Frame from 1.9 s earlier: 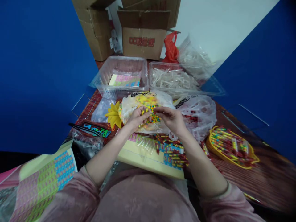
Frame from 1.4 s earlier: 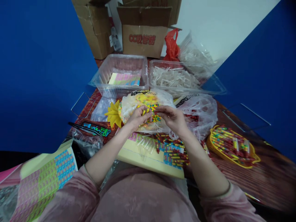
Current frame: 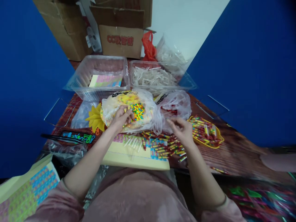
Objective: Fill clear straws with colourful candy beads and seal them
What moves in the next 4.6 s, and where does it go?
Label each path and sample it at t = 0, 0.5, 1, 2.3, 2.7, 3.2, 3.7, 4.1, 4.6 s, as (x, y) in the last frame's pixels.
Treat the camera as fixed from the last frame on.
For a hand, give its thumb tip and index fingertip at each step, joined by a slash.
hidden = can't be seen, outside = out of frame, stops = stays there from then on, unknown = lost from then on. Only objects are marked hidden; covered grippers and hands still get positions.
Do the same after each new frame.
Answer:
candy-filled clear straw: hidden (130, 111) (129, 111) (136, 110) (135, 110) (135, 110) (136, 112) (138, 113) (137, 115)
left hand: (135, 109)/(129, 108) (138, 113)/(136, 111) (136, 112)/(138, 110) (138, 114)/(136, 112) (136, 113)/(137, 111) (136, 114)/(137, 112) (138, 116)/(138, 113) (139, 118)/(138, 114) (139, 119)/(137, 115)
right hand: (166, 120)/(165, 121) (169, 111)/(168, 112) (161, 107)/(159, 105) (139, 113)/(139, 110) (140, 112)/(141, 108) (139, 112)/(141, 109) (138, 114)/(141, 110) (140, 116)/(143, 111) (136, 118)/(140, 113)

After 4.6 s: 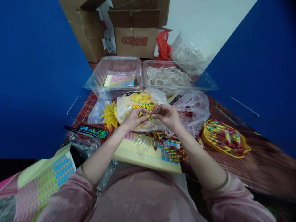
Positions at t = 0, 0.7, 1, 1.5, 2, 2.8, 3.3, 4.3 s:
candy-filled clear straw: (150, 113) (170, 137) hidden hidden hidden hidden hidden hidden
candy-filled clear straw: hidden hidden hidden (142, 109) (140, 109) (147, 109) (149, 110) (164, 136)
left hand: (152, 117)/(150, 114) (144, 109)/(143, 107) (149, 107)/(147, 106) (150, 110)/(147, 107) (147, 108)/(150, 109) (151, 113)/(151, 111) (152, 113)/(151, 112) (134, 98)/(149, 103)
right hand: (149, 116)/(153, 112) (173, 142)/(168, 142) (183, 123)/(179, 121) (176, 108)/(174, 108) (180, 114)/(177, 113) (155, 107)/(156, 108) (151, 108)/(153, 110) (166, 140)/(164, 141)

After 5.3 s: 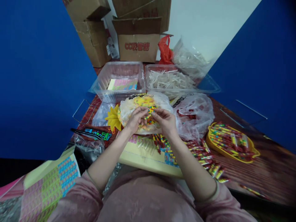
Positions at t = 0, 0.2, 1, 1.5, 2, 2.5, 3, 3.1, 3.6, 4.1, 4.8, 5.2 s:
candy-filled clear straw: (148, 112) (149, 112) (144, 109) (147, 108) (148, 112) (152, 115) (153, 115) (153, 115) (153, 116) (153, 114) (155, 116) (171, 140)
left hand: (150, 110)/(148, 110) (151, 114)/(146, 110) (149, 110)/(148, 107) (151, 111)/(148, 107) (152, 114)/(152, 111) (155, 117)/(154, 116) (154, 116)/(151, 116) (154, 116)/(151, 116) (154, 115)/(150, 116) (155, 115)/(149, 116) (157, 117)/(152, 116) (147, 114)/(146, 112)
right hand: (151, 114)/(153, 112) (153, 114)/(153, 111) (177, 106)/(174, 106) (179, 110)/(178, 107) (179, 111)/(182, 110) (152, 120)/(157, 116) (154, 118)/(154, 119) (154, 118)/(153, 120) (156, 118)/(153, 118) (158, 117)/(152, 118) (157, 118)/(154, 117) (176, 144)/(172, 141)

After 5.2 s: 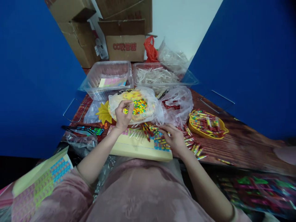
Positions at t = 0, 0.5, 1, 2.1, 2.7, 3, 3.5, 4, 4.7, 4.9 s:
bunch of empty clear straws: (136, 133) (136, 133) (136, 133) (136, 133) (129, 138) (129, 140) (129, 140) (122, 145) (123, 147) (121, 145)
left hand: (133, 104)/(132, 103) (117, 163)/(123, 161) (98, 198)/(102, 198) (130, 147)/(131, 146) (133, 140)/(130, 140) (132, 138)/(131, 135) (127, 138)/(129, 134) (124, 141)/(126, 138) (125, 140)/(126, 142) (120, 139)/(123, 142)
right hand: (161, 129)/(157, 128) (158, 128)/(157, 125) (150, 141)/(145, 141) (144, 140)/(140, 139) (135, 140)/(134, 140) (132, 142)/(131, 142) (136, 141)/(132, 140) (141, 140)/(133, 139) (129, 143)/(127, 144) (133, 138)/(129, 139)

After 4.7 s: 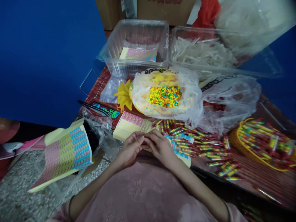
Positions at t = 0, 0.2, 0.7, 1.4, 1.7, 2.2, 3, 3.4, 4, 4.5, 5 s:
bunch of empty clear straws: (140, 139) (137, 137) (135, 137) (135, 139) (136, 141) (134, 139) (132, 139) (134, 139) (139, 140) (137, 136) (137, 137)
left hand: (145, 136)/(143, 136) (139, 133)/(140, 134) (141, 135)/(140, 136) (140, 135)/(138, 133) (140, 134)/(138, 135) (140, 136)/(137, 135) (136, 134)/(135, 132) (144, 137)/(140, 136) (147, 137)/(144, 136) (143, 135)/(142, 133) (147, 140)/(144, 136)
right hand: (148, 138)/(144, 138) (152, 132)/(147, 131) (151, 131)/(149, 131) (143, 139)/(145, 140) (145, 137)/(142, 139) (149, 131)/(147, 131) (160, 132)/(150, 131) (153, 135)/(148, 137) (146, 134)/(141, 136) (160, 135)/(156, 135) (154, 138)/(153, 133)

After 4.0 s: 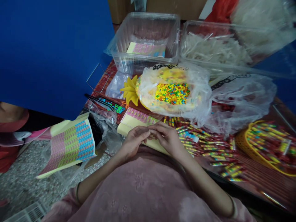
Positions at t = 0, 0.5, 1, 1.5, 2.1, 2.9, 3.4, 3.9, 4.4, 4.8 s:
bunch of empty clear straws: (143, 135) (141, 131) (141, 133) (142, 133) (143, 132) (149, 138) (148, 138) (143, 134) (140, 132) (138, 129)
left hand: (152, 133)/(149, 132) (148, 130)/(146, 128) (152, 135)/(149, 131) (152, 134)/(149, 132) (151, 132)/(148, 128) (157, 145)/(154, 123) (154, 145)/(151, 121) (150, 133)/(150, 128) (148, 131)/(146, 124) (146, 129)/(143, 127)
right hand: (150, 130)/(145, 131) (164, 132)/(159, 132) (159, 134)/(158, 129) (160, 130)/(162, 128) (149, 139)/(148, 137) (148, 132)/(146, 135) (150, 134)/(148, 136) (157, 142)/(148, 139) (155, 127)/(149, 123) (157, 121)/(151, 115)

